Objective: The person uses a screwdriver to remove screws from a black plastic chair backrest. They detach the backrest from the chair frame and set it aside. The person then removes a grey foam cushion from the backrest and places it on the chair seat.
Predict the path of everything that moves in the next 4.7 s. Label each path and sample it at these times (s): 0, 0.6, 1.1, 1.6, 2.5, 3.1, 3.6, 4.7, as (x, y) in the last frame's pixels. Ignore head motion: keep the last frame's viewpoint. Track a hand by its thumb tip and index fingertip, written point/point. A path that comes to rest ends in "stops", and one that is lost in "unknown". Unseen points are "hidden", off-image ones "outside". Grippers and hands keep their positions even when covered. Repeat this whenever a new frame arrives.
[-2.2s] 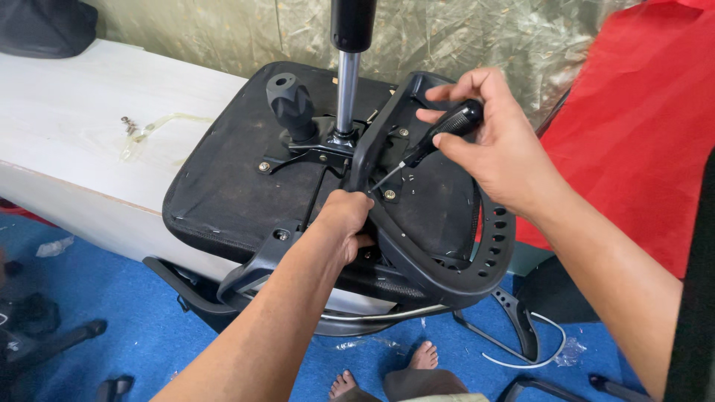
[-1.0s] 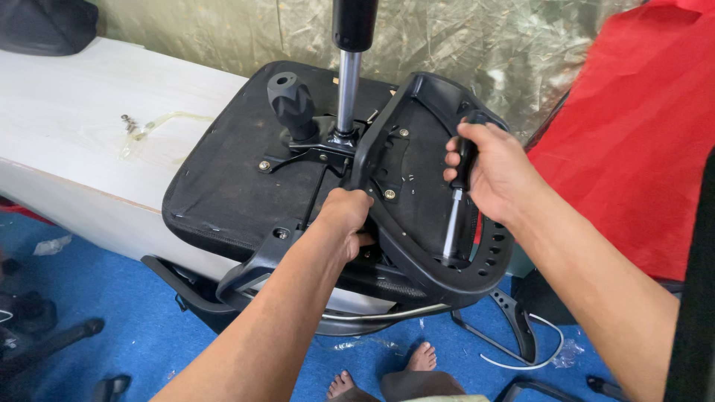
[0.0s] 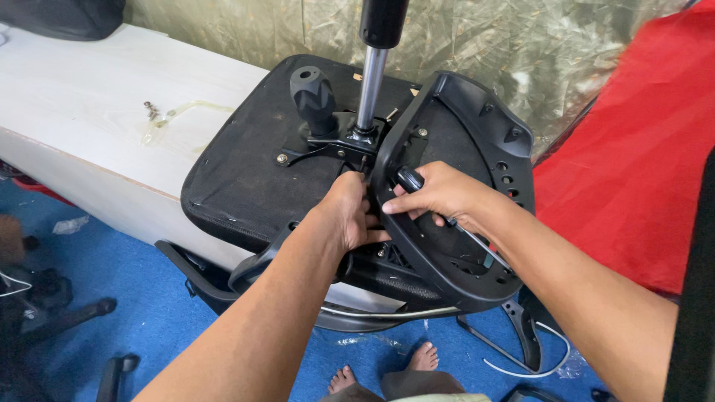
black-handled screwdriver: (442, 210) (406, 181) (409, 179) (553, 235) (548, 208) (544, 207) (547, 206) (537, 225)
black plastic backrest frame with holes: (416, 248) (419, 245) (419, 245) (411, 244) (417, 236) (413, 232) (414, 229) (406, 225)
left hand: (366, 174)/(390, 188) (376, 171)/(406, 177) (374, 162)/(404, 171) (379, 174)/(393, 176) (391, 165)/(397, 169) (389, 164)/(379, 172) (387, 160)/(388, 168) (388, 174)/(391, 182)
right hand: (388, 209)/(397, 200) (385, 217)/(404, 201) (390, 212)/(407, 196) (502, 205)/(508, 186) (520, 188)/(512, 197) (519, 189)/(509, 199) (521, 186)/(507, 197) (524, 183)/(515, 191)

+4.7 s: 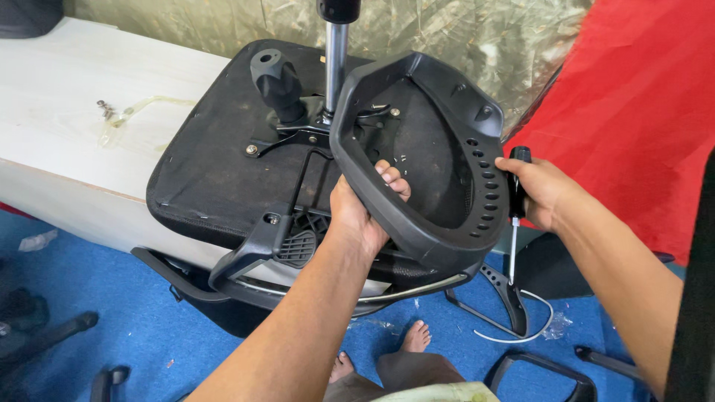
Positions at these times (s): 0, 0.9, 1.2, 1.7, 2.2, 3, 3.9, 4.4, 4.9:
black-handled screwdriver: (517, 201) (455, 110) (452, 109) (446, 102) (438, 106) (456, 118) (439, 105) (442, 106) (445, 106)
black plastic backrest frame with holes: (389, 212) (382, 225) stops
right hand: (502, 161)/(494, 169) (469, 76)/(494, 21) (462, 76)/(485, 16) (443, 70)/(459, 12) (432, 73)/(451, 2) (452, 59)/(471, 22) (444, 68)/(452, 20) (451, 58)/(453, 23) (459, 64)/(467, 11)

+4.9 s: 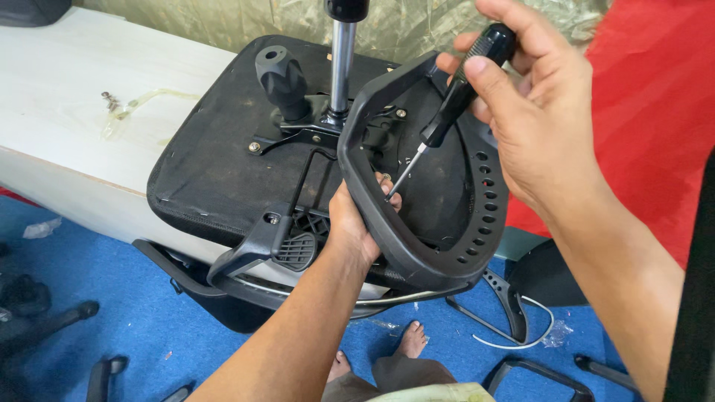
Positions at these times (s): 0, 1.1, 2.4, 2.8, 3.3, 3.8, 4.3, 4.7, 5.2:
black-handled screwdriver: (451, 108) (450, 105) (482, 102) (505, 132) (489, 153) (472, 185) (481, 196) (483, 183) (468, 180)
left hand: (360, 167)/(371, 181) (356, 166)/(371, 178) (353, 166)/(377, 174) (345, 163)/(368, 171) (338, 163)/(375, 169) (342, 162)/(372, 168) stops
right hand: (467, 65)/(477, 10) (472, 65)/(481, 15) (516, 71)/(544, 13) (547, 109)/(571, 93) (510, 138)/(538, 117) (495, 194)/(507, 179) (502, 215)/(490, 189) (503, 206)/(490, 175) (480, 207)/(463, 168)

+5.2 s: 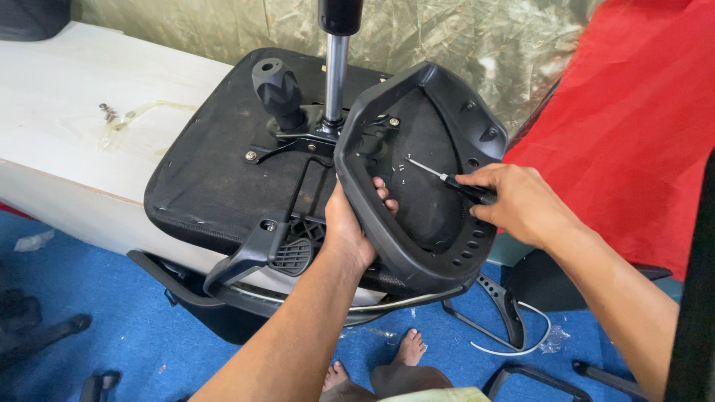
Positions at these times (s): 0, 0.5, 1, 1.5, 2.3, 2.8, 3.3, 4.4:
black-handled screwdriver: (463, 186) (468, 173) (450, 172) (468, 181) (467, 190) (476, 182) (475, 194) (485, 192)
right hand: (475, 212)/(457, 175) (471, 177)/(463, 177) (458, 180)/(456, 183) (485, 207)/(480, 181) (478, 208)/(470, 183) (490, 178)/(492, 201) (493, 189)/(492, 209) (501, 187)/(503, 208)

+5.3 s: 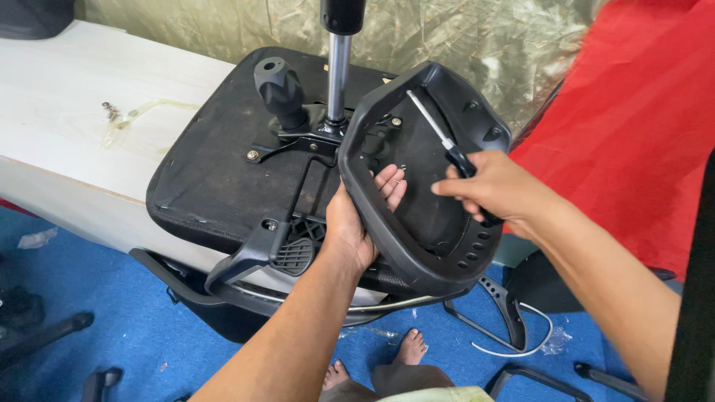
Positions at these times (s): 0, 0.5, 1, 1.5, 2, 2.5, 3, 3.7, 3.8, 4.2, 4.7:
black-handled screwdriver: (458, 159) (417, 148) (427, 150) (441, 147) (461, 155) (475, 146) (474, 105) (421, 95) (422, 95) (417, 93) (415, 91)
left hand: (346, 171)/(381, 166) (352, 169)/(394, 169) (348, 172)/(389, 167) (363, 177)/(374, 179) (338, 172)/(356, 169) (334, 172)/(364, 177) stops
right hand: (436, 189)/(452, 187) (402, 177)/(406, 173) (406, 176)/(411, 173) (423, 170)/(427, 167) (454, 178)/(445, 170) (492, 154)/(506, 131) (492, 90)/(519, 41) (431, 84)/(449, 22) (430, 85)/(448, 21) (421, 88)/(435, 21) (425, 89)/(434, 6)

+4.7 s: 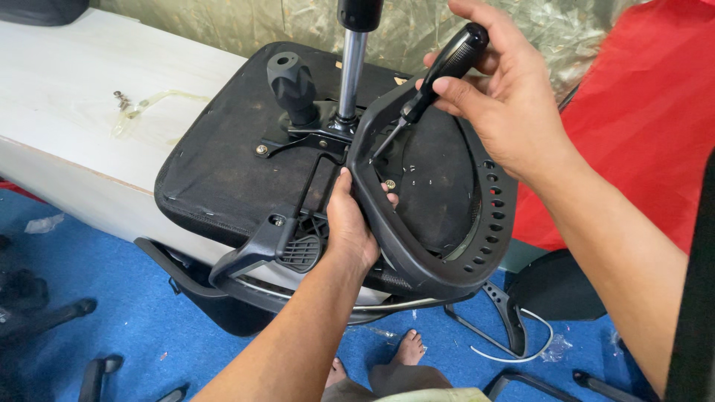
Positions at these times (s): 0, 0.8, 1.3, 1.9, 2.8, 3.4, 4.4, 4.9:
black-handled screwdriver: (429, 92) (489, 137) (486, 148) (488, 177) (471, 194) (479, 192) (435, 167) (426, 176)
left hand: (342, 168)/(373, 176) (342, 169)/(376, 176) (343, 170)/(375, 178) (343, 170)/(376, 179) (385, 169)/(366, 166) (389, 179)/(367, 169) (365, 162)/(368, 167) (365, 163)/(368, 170)
right hand: (439, 89)/(452, 6) (509, 128)/(534, 113) (502, 160)/(508, 140) (512, 202)/(489, 167) (495, 212)/(468, 190) (506, 209)/(479, 190) (400, 187)/(413, 187) (398, 197)/(399, 189)

